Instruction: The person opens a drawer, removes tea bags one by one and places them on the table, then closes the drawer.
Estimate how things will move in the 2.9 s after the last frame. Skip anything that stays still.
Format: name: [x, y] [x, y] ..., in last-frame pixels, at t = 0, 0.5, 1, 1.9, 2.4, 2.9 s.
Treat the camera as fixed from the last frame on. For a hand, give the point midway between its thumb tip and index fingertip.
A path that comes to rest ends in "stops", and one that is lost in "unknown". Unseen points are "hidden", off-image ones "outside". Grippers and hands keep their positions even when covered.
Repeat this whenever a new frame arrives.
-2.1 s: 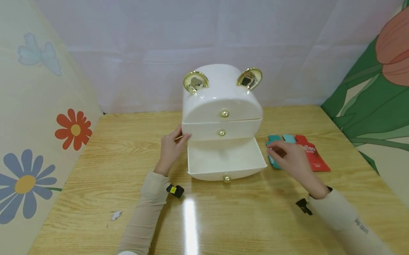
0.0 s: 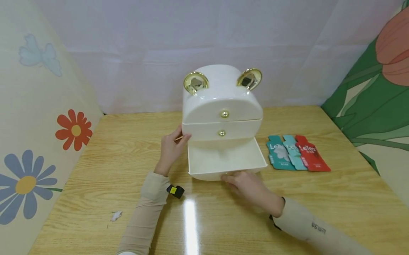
white bottom drawer with gold knob: [227, 160] [226, 157] [225, 154] [221, 147] [219, 146] hidden
right hand: [235, 182] [233, 176] [231, 170] [227, 157] [225, 153] unknown

